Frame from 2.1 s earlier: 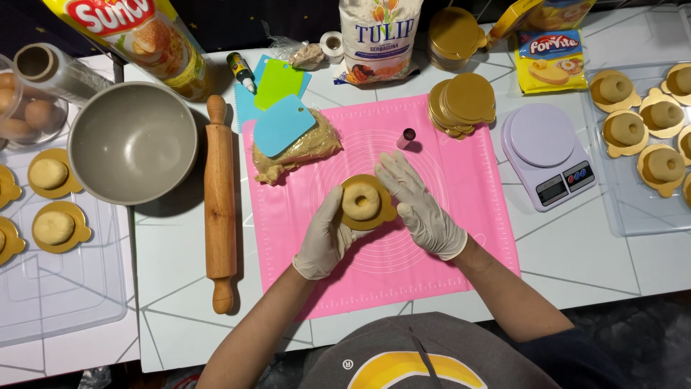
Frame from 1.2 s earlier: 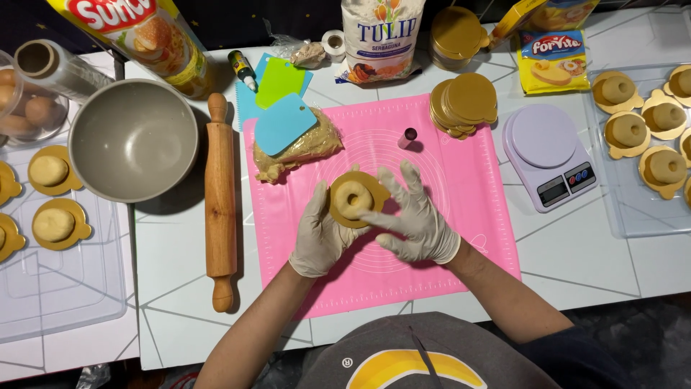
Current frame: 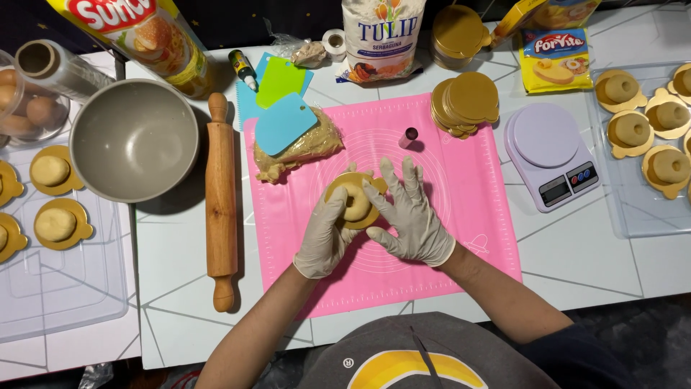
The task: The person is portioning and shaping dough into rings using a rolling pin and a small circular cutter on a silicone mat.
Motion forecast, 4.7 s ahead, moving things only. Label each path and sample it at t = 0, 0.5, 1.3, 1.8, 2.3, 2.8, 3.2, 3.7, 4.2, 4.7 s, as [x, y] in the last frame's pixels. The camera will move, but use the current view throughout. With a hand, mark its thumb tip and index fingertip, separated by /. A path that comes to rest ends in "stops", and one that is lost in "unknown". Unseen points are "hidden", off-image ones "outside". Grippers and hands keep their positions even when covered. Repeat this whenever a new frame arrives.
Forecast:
dough ring on gold cake board: [354, 201] [361, 204] [362, 211] [367, 218] [578, 160] [656, 204] [650, 205] stops
left hand: [343, 189]/[352, 169] [341, 190]/[362, 183] [360, 194]/[363, 187] [367, 201]/[360, 191] [324, 181]/[343, 174] [334, 185]/[348, 180] [334, 185]/[347, 180] [330, 188]/[334, 177] [310, 177]/[258, 161] [296, 170]/[289, 165]
right hand: [368, 228]/[362, 183] [368, 226]/[358, 193] [382, 208]/[373, 176] [374, 207]/[370, 198] [594, 168]/[589, 164] [677, 217]/[681, 207] [683, 214]/outside [528, 188]/[519, 181] [464, 105]/[472, 78] [468, 137]/[470, 119]

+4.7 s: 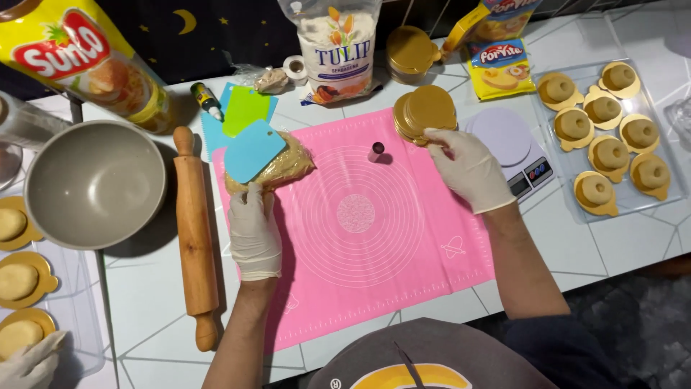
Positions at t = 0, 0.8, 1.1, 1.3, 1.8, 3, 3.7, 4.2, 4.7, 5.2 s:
plastic-wrapped dough lump: [274, 168] [274, 168] [274, 168] [274, 168] [274, 168] [274, 168] [274, 170] [274, 171] [259, 175] [253, 180]
left hand: [269, 195]/[261, 190] [283, 200]/[266, 189] [284, 199]/[269, 191] [282, 198]/[271, 194] [270, 197]/[257, 200] [278, 186]/[223, 173] [277, 189]/[215, 174] [265, 203]/[226, 198] [258, 196]/[245, 188] [268, 185]/[221, 173]
right hand: [428, 146]/[429, 129] [497, 143]/[538, 117] [521, 174]/[541, 148] [520, 171]/[539, 150] [518, 167]/[535, 154] [362, 162]/[366, 138] [502, 188]/[515, 168] [515, 180]/[517, 171] [365, 162]/[369, 133] [251, 179]/[226, 138]

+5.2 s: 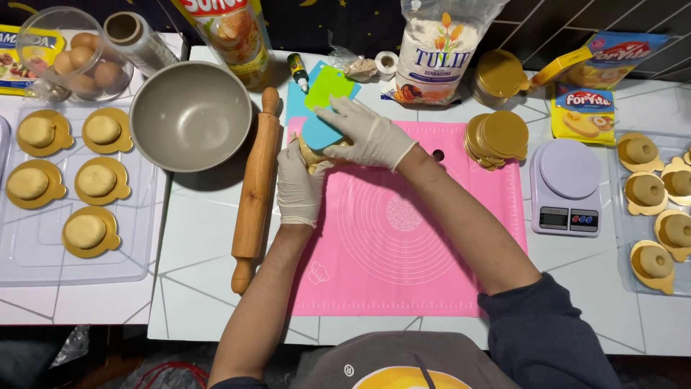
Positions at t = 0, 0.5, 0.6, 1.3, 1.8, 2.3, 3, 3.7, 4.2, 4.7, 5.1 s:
light blue dough scraper: [323, 131] [370, 145] [367, 149] [367, 160] [360, 150] [365, 159] [350, 157] [344, 161] [382, 156] [360, 162] [359, 157]
left hand: [336, 161]/[298, 138] [327, 166]/[321, 161] [341, 170]/[340, 177] [353, 176]/[349, 158] [354, 189]/[368, 165] [354, 197]/[373, 169] [348, 195]/[357, 175] [347, 194]/[352, 196] [350, 188]/[362, 161] [345, 192]/[349, 175] [357, 183]/[353, 176]
right hand: [325, 150]/[315, 107] [381, 140]/[371, 138] [380, 150]/[371, 145] [384, 165]/[383, 161] [377, 150]/[363, 145] [384, 162]/[376, 157] [356, 162]/[348, 156] [353, 169]/[349, 159] [398, 162]/[393, 159] [376, 168]/[372, 160] [365, 164]/[356, 160]

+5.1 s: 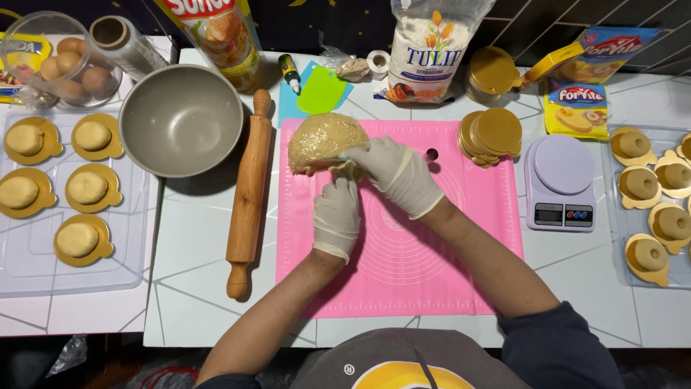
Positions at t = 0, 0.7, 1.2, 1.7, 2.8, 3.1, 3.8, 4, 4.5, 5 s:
light blue dough scraper: [351, 158] [401, 175] [421, 189] [400, 190] [409, 190] [409, 190] [409, 190] [401, 191] stops
small piece of dough: [345, 172] [350, 167] [332, 189] [305, 180] [396, 239] [442, 209] [578, 168] stops
left hand: [350, 184]/[346, 177] [353, 188]/[367, 166] [336, 196]/[335, 191] [327, 176]/[312, 162] [404, 246]/[392, 191] [391, 229]/[367, 176] [337, 181]/[286, 150] [344, 171]/[277, 141] [323, 174]/[274, 139] [395, 211]/[373, 169]
right hand: [358, 164]/[348, 161] [413, 182]/[409, 173] [421, 199]/[424, 172] [400, 200]/[410, 170] [385, 222]/[371, 205] [442, 202]/[426, 191] [450, 182]/[455, 169] [385, 213]/[425, 175] [394, 210]/[421, 182] [396, 226]/[423, 186]

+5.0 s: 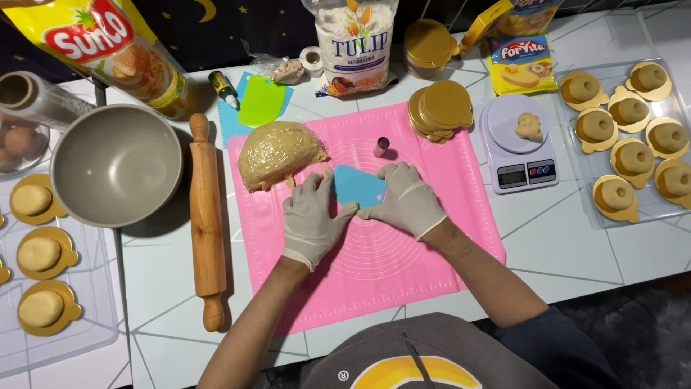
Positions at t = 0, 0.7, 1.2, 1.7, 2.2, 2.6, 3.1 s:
small metal circular cutter: [381, 147] [381, 147] [381, 147] [381, 147] [382, 160] [396, 173] [391, 175]
left hand: [358, 208]/[329, 170] [348, 180]/[333, 153] [358, 193]/[364, 179] [373, 215]/[355, 155] [359, 211]/[349, 163] [360, 211]/[343, 158] [358, 213]/[344, 158]
right hand: [361, 222]/[382, 176] [426, 189]/[423, 172] [401, 201]/[399, 183] [389, 186]/[386, 187] [378, 170]/[369, 152] [391, 184]/[386, 171] [387, 179]/[384, 174]

